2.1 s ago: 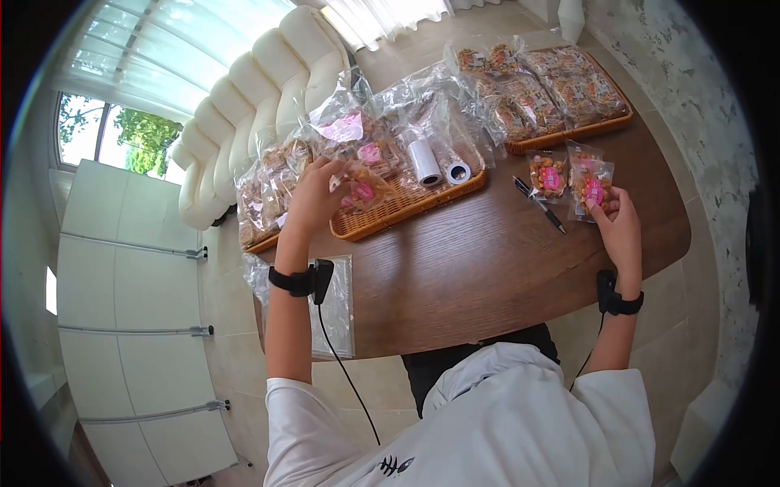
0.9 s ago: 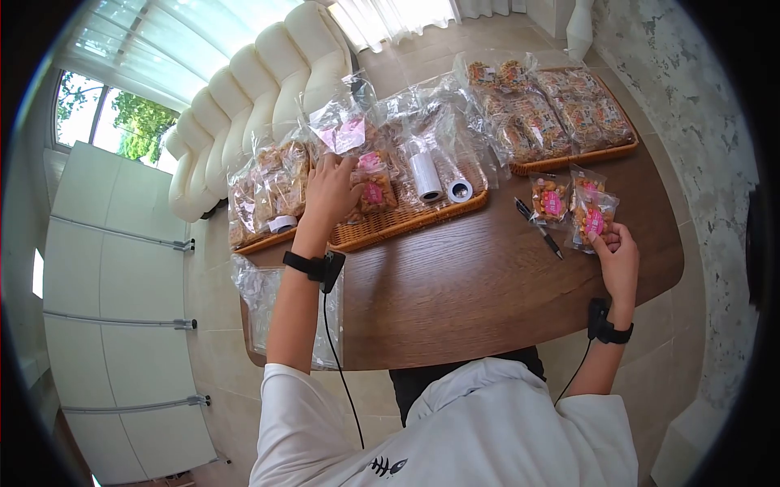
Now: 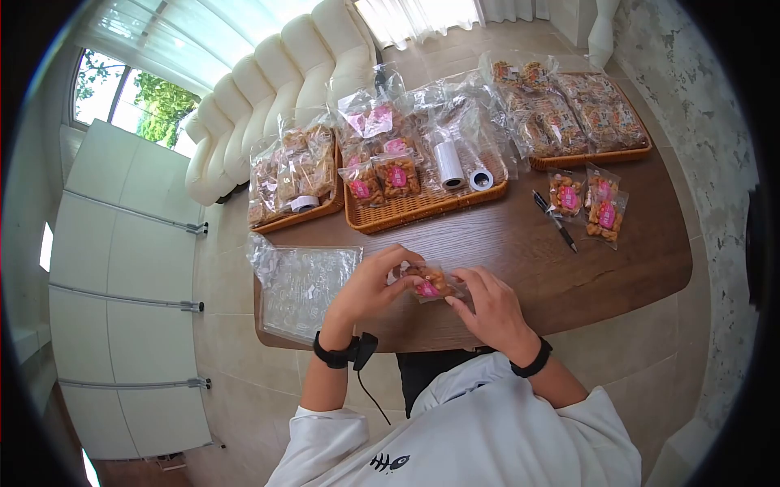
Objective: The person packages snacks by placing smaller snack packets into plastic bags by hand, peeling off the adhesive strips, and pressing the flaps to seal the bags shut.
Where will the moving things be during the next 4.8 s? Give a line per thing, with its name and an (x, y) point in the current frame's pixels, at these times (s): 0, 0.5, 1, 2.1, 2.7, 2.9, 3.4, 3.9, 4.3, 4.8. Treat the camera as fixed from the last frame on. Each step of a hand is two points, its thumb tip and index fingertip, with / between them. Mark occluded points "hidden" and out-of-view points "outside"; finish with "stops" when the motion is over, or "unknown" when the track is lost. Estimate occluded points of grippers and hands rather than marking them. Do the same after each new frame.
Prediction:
pink-label snack packet: (428, 285) (364, 192) (366, 200) stops
pink-label snack packet: (606, 215) (606, 215) (606, 215) (606, 219) (558, 266) (481, 298) (463, 313) (404, 198) (404, 175) (403, 180)
pink-label snack packet: (602, 186) (602, 186) (602, 186) (607, 191) (574, 257) (497, 284) (482, 291) (513, 264) (513, 268) (506, 272)
left hand: (417, 282)/(417, 263) (351, 185)/(352, 175) (356, 193)/(357, 184) (451, 308)/(457, 292) (490, 317)/(485, 282) (486, 317)/(472, 274) (455, 315)/(452, 280) (396, 205)/(385, 178) (395, 185)/(387, 167) (393, 182)/(396, 159)
right hand: (451, 303)/(458, 278) (511, 301)/(513, 281) (508, 295)/(510, 279) (606, 220)/(614, 172) (556, 280)/(580, 238) (484, 308)/(500, 270) (486, 279)/(482, 276) (531, 251)/(525, 251) (530, 257)/(526, 257) (523, 263)/(521, 261)

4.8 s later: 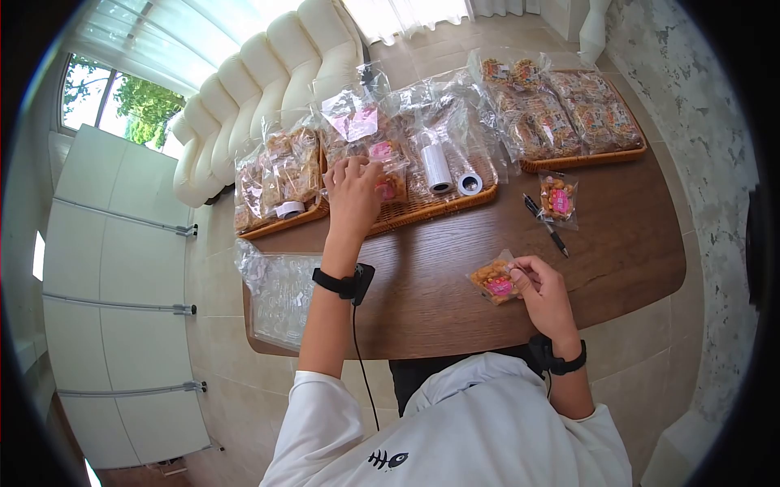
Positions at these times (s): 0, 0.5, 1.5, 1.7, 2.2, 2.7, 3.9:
pink-label snack packet: (496, 280) (497, 283) (344, 235) (335, 211) (348, 217) stops
pink-label snack packet: (558, 200) (558, 200) (558, 200) (558, 200) (558, 200) (558, 200) (400, 187)
left hand: (378, 189)/(381, 165) (369, 187)/(367, 173) (332, 244)/(323, 222) (321, 220)/(314, 200) (337, 222)/(329, 205) (310, 224)/(296, 208) (211, 238)/(204, 232)
right hand: (513, 272)/(511, 269) (515, 276)/(514, 272) (504, 288)/(502, 283) (515, 285)/(513, 281) (510, 288)/(506, 283) (559, 243)/(567, 220) (416, 197)/(423, 191)

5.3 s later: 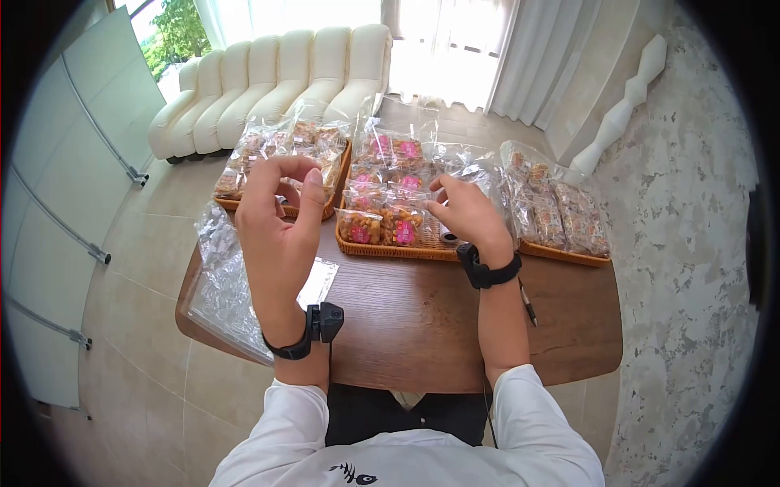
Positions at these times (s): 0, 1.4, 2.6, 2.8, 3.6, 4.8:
clear printed plastic bag: (318, 147) (318, 147) (318, 147) (310, 157) (303, 160) (332, 249)
left hand: (317, 172)/(310, 172) (502, 328)/(503, 316) (308, 166)/(300, 159) (302, 141)/(284, 138) (288, 115)/(283, 119) (271, 146)/(280, 157)
right hand: (428, 203)/(437, 189) (689, 415)/(660, 407) (506, 350)/(510, 368) (501, 356)/(505, 372) (501, 350)/(506, 367) (536, 358)/(527, 377)

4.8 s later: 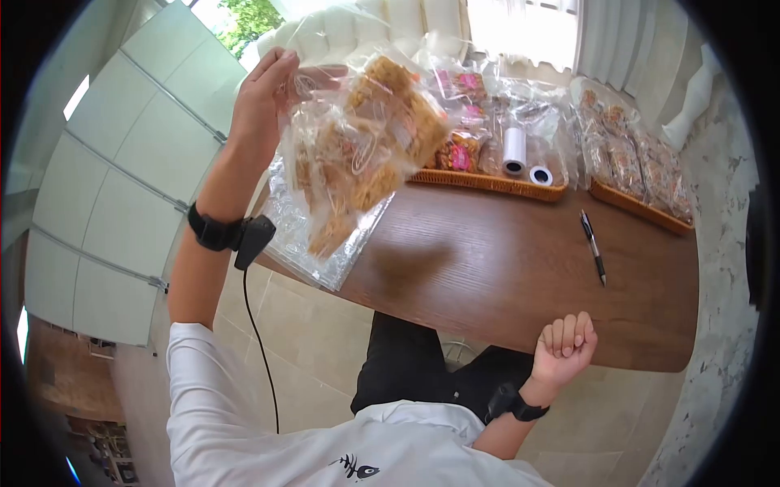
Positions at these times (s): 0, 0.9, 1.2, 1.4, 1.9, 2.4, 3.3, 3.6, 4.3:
clear printed plastic bag: (356, 146) (458, 229) (454, 226) (449, 225) (447, 222) (449, 222) (443, 173) (398, 163) (454, 196)
wrapped square yellow pastry: hidden (494, 239) (493, 239) (493, 239) (493, 239) (501, 236) (538, 223) stops
wrapped square yellow pastry: hidden (434, 248) (438, 249) (438, 249) (438, 249) (461, 253) (509, 244) stops
wrapped square yellow pastry: hidden (392, 251) (402, 248) (402, 248) (402, 248) (425, 236) (467, 209) (478, 205) (478, 205)
wrapped square yellow pastry: hidden hidden (398, 216) (398, 216) (398, 216) (410, 193) (473, 163) (426, 173) (472, 210)
left hand: (288, 57)/(299, 65) (470, 182)/(465, 179) (408, 248)/(402, 213) (384, 243)/(371, 227) (380, 222)/(373, 229) (389, 198)/(393, 203) (394, 97)/(422, 102) (332, 128)/(354, 124) (429, 168)/(431, 156)
right hand: (595, 320)/(581, 344) (558, 322)/(549, 341) (523, 335)/(526, 342) (542, 303)/(545, 283) (509, 245)/(509, 244) (539, 257)/(538, 248) (546, 260)/(556, 236) (546, 270)/(562, 235) (534, 244)/(558, 199)

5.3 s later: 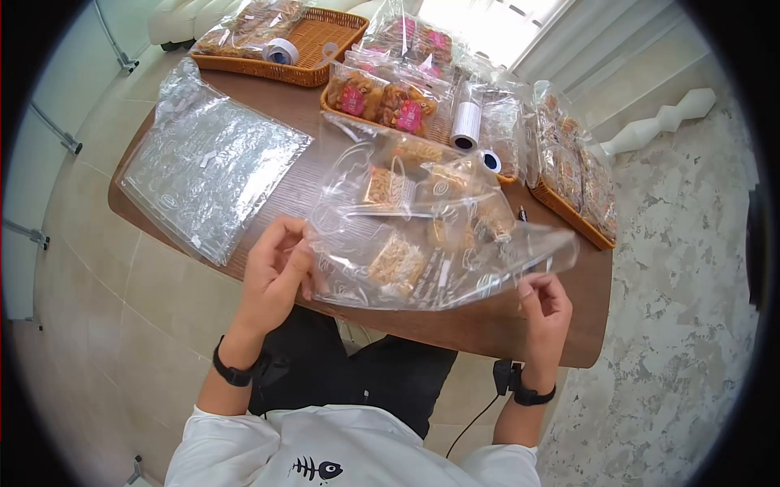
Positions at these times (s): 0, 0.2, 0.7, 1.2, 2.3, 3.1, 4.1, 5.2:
clear printed plastic bag: (420, 231) (430, 250) (419, 243) (419, 260) (409, 269) (410, 267) (412, 261) (414, 260)
left hand: (308, 242)/(313, 240) (309, 243)/(311, 242) (349, 246)/(345, 219) (348, 271)/(369, 244) (356, 289)/(380, 275) (357, 289)/(382, 273) (356, 278)/(381, 266) (360, 274)/(387, 262)
right hand: (519, 288)/(523, 289) (522, 304)/(529, 301) (517, 313)/(539, 286) (411, 293)/(435, 265) (408, 287)/(421, 267) (409, 287)/(420, 276) (418, 284)/(428, 280) (418, 282)/(425, 279)

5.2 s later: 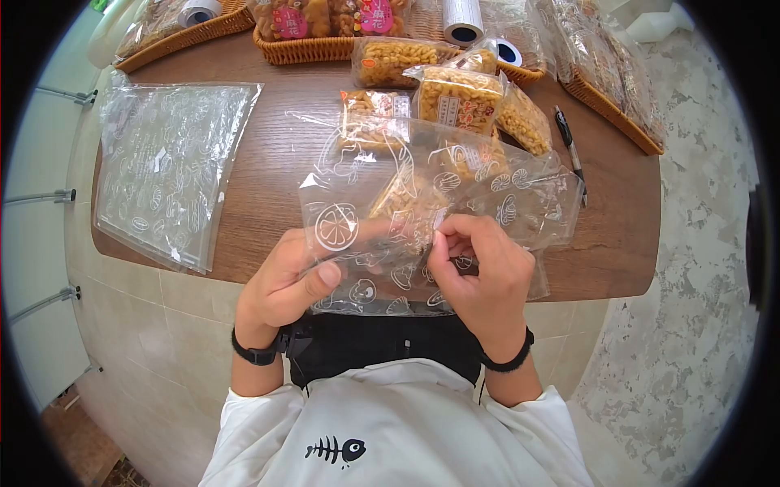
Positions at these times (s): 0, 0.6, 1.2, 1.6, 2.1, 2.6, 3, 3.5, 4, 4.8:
left hand: (343, 269)/(389, 223) (342, 271)/(389, 224) (341, 268)/(389, 224) (334, 264)/(385, 220) (337, 263)/(386, 222) (337, 259)/(386, 221) (336, 261)/(387, 220) (332, 256)/(384, 221) stops
right hand: (439, 235)/(447, 233) (438, 236)/(446, 230) (444, 234)/(451, 229) (455, 232)/(467, 224) (442, 236)/(451, 227) (446, 234)/(455, 225) (451, 231)/(461, 224) (455, 229)/(467, 220) (447, 232)/(458, 219) (459, 231)/(472, 222)

